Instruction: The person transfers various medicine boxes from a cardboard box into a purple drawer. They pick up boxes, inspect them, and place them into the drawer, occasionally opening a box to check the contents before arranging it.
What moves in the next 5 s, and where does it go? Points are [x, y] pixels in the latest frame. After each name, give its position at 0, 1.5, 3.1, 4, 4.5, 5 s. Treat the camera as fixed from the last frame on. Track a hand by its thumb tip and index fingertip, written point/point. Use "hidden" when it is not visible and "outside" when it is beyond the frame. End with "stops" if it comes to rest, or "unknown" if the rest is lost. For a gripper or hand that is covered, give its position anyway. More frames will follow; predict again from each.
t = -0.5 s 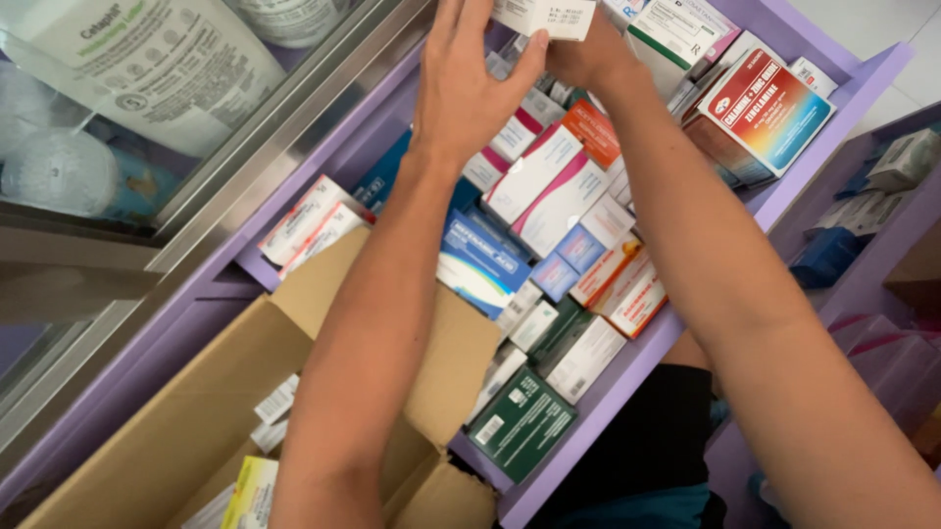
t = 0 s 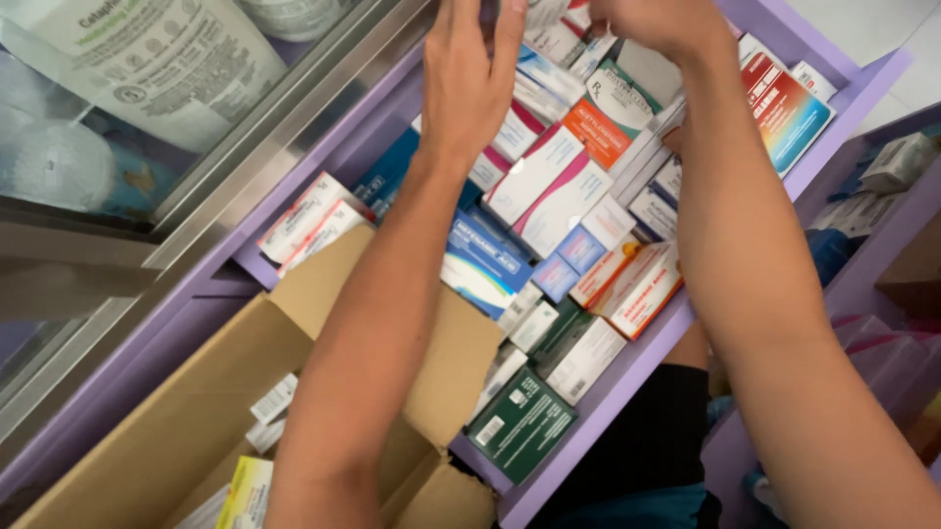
bunch of flat white and blue medicine boxes: [541, 79] [531, 78] [552, 43] [529, 60] [528, 52] [517, 56]
left hand: [519, 7]/outside [543, 112]/[517, 27] [534, 74]/[535, 21] [530, 35]/outside [537, 49]/[526, 14] [523, 30]/outside
right hand: [592, 21]/[593, 23] [551, 15]/[568, 20] [577, 31]/[580, 38] [600, 71]/[567, 53] [581, 63]/[569, 35] [587, 16]/[576, 10]

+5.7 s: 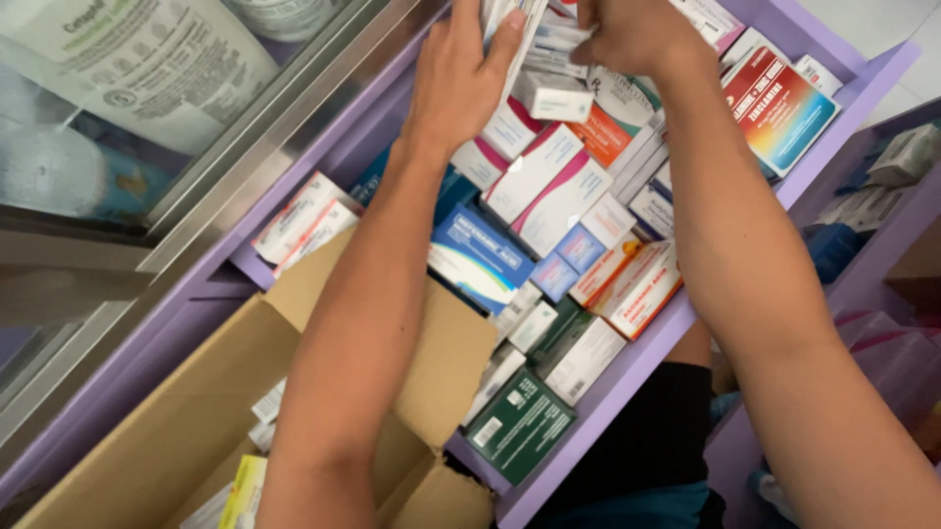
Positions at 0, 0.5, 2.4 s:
bunch of flat white and blue medicine boxes: [512, 32] [531, 33] [511, 47]
left hand: [519, 12]/outside [532, 24]/outside [511, 29]/outside
right hand: [575, 59]/[589, 28] [549, 48]/[565, 45] [583, 34]/[578, 16]

